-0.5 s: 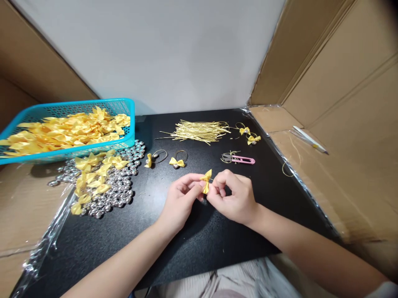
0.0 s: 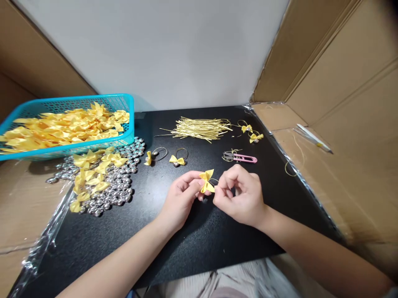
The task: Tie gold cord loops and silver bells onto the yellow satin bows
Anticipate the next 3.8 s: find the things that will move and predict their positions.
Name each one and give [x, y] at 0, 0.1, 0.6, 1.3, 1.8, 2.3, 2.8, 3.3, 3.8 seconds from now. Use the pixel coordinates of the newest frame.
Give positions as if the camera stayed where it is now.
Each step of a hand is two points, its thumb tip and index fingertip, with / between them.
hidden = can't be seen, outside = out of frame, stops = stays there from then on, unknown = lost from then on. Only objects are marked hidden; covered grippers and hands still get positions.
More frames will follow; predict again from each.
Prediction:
left hand: [208, 180]/[207, 179] [208, 180]/[208, 180] [208, 180]/[208, 181] [204, 192]/[214, 187] [204, 181]/[205, 179] [207, 183]/[206, 177] [201, 179]/[202, 178] [203, 179]/[203, 182] [205, 181]/[203, 183]
right hand: [219, 189]/[232, 193] [217, 190]/[232, 193] [218, 190]/[233, 193] [208, 198]/[212, 213] [206, 188]/[207, 191] [213, 190]/[206, 192] [216, 182]/[215, 188] [214, 185]/[212, 191] [215, 186]/[211, 193]

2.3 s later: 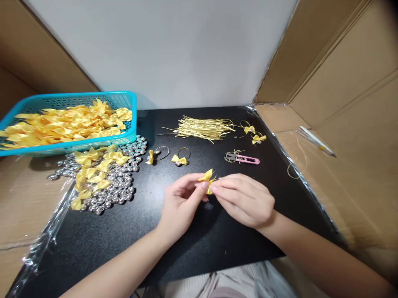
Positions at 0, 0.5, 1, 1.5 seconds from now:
right hand: [216, 191]/[210, 193] [220, 184]/[220, 189] [218, 187]/[216, 192] [218, 187]/[215, 194]

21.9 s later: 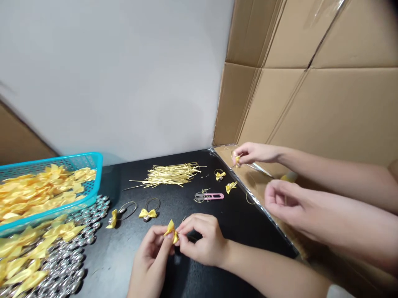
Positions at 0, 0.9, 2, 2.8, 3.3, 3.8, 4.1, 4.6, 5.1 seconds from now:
left hand: [178, 234]/[175, 236] [178, 234]/[176, 239] [170, 236]/[173, 228] [172, 236]/[173, 235] [170, 235]/[169, 230] [174, 235]/[179, 223] stops

